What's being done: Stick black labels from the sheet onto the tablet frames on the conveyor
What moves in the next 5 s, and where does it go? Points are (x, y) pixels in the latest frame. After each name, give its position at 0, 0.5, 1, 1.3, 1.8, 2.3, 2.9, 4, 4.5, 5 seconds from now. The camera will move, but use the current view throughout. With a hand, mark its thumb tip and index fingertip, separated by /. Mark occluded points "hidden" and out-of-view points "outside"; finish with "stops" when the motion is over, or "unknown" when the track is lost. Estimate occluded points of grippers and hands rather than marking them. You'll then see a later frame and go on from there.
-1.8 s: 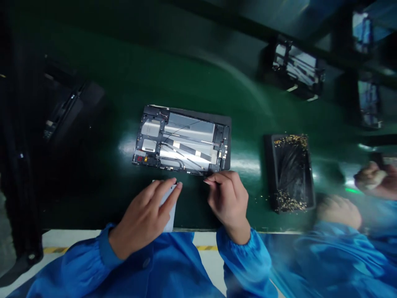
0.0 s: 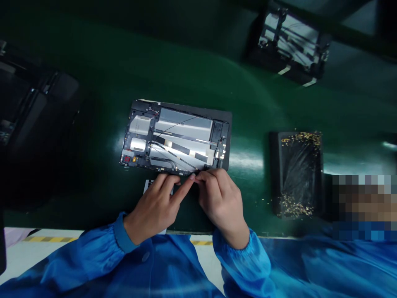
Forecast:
open tablet frame: (175, 139) (175, 139) (175, 139) (175, 139) (175, 139) (175, 139) (170, 144) (158, 145) stops
left hand: (173, 191)/(193, 176) (174, 192)/(194, 174) (176, 192)/(194, 174) (176, 191)/(195, 173) (176, 192)/(196, 173) (177, 191)/(194, 174) (176, 195)/(192, 175) (149, 201)/(154, 180) (153, 202)/(156, 180) (150, 201)/(154, 180)
right hand: (199, 177)/(193, 178) (206, 180)/(202, 178) (202, 178)/(199, 179) (203, 178)/(200, 180) (202, 177)/(201, 180) (202, 184)/(196, 178) (209, 178)/(202, 166) (153, 175)/(152, 180) stops

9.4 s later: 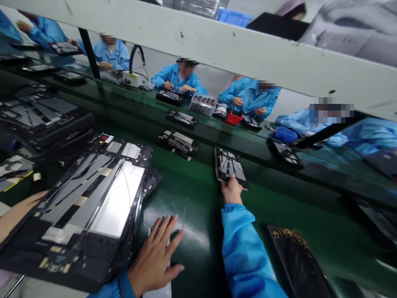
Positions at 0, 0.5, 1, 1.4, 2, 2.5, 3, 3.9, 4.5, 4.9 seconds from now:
open tablet frame: (178, 142) (178, 142) (191, 180) (208, 226) stops
white sheet of black labels: (159, 265) (159, 265) (159, 265) (159, 265) (159, 265) (160, 265) (178, 272) (188, 276) (189, 283) (189, 283)
left hand: (183, 262)/(183, 231) (173, 236)/(175, 216) (159, 253)/(163, 224) (149, 277)/(158, 251) (159, 280)/(154, 274) (159, 268)/(162, 247) (174, 280)/(177, 256) (186, 277)/(192, 247) stops

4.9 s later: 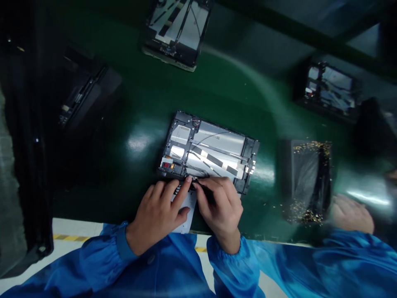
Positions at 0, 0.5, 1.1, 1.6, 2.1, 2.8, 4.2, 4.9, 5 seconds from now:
white sheet of black labels: (184, 209) (184, 209) (178, 211) (178, 213) (189, 213) (216, 214) (177, 207) stops
left hand: (183, 203)/(187, 178) (183, 203)/(190, 179) (180, 201)/(186, 190) (171, 196)/(186, 189) (189, 211)/(192, 194) (213, 212)/(218, 189) (217, 211)/(222, 190) stops
right hand: (197, 184)/(196, 183) (199, 181)/(197, 184) (191, 200)/(186, 201) (184, 197)/(176, 201) (207, 206)/(199, 209) (237, 193)/(231, 193) (234, 193)/(234, 195) (234, 194)/(236, 194) (234, 196)/(234, 193)

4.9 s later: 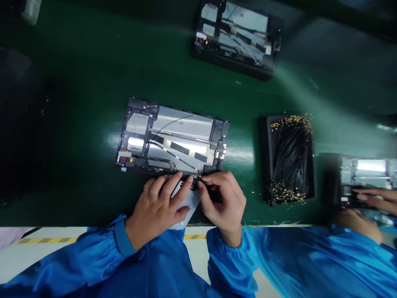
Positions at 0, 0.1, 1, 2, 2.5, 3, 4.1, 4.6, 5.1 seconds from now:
open tablet frame: (172, 137) (172, 137) (165, 145) outside outside stops
open tablet frame: (238, 35) (238, 35) (238, 35) (238, 35) (182, 18) (169, 12) (160, 131) stops
white sheet of black labels: (184, 204) (184, 204) (184, 204) (184, 204) (184, 204) (184, 204) (140, 206) (142, 206) (145, 203)
left hand: (186, 201)/(189, 179) (187, 200)/(190, 179) (144, 191)/(115, 164) (149, 189)/(142, 167) (153, 192)/(142, 165) (150, 192)/(134, 165) (153, 202)/(134, 176) (153, 201)/(146, 173) (158, 203)/(141, 166)
right hand: (201, 182)/(199, 181) (201, 183)/(196, 180) (223, 155)/(222, 149) outside outside/(227, 8) (199, 29)/(210, 29) (139, 192)/(132, 191) (145, 192)/(136, 192) (148, 166)/(138, 167)

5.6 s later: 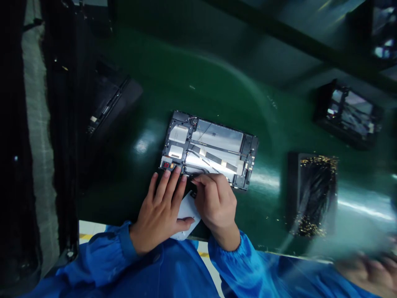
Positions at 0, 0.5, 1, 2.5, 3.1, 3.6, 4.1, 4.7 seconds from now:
white sheet of black labels: (185, 214) (185, 214) (185, 214) (187, 215) (187, 215) (201, 219) (211, 217) (213, 218)
left hand: (192, 214)/(186, 177) (192, 213)/(188, 177) (192, 211)/(190, 177) (194, 210)/(184, 178) (188, 211)/(194, 186) (202, 216)/(209, 191) (211, 216)/(222, 185) (212, 215)/(225, 185)
right hand: (201, 181)/(191, 179) (199, 180)/(192, 179) (202, 181)/(198, 179) (200, 203)/(196, 203) (196, 198)/(188, 199) (237, 193)/(231, 194) (236, 189)/(229, 188) (236, 192)/(232, 187)

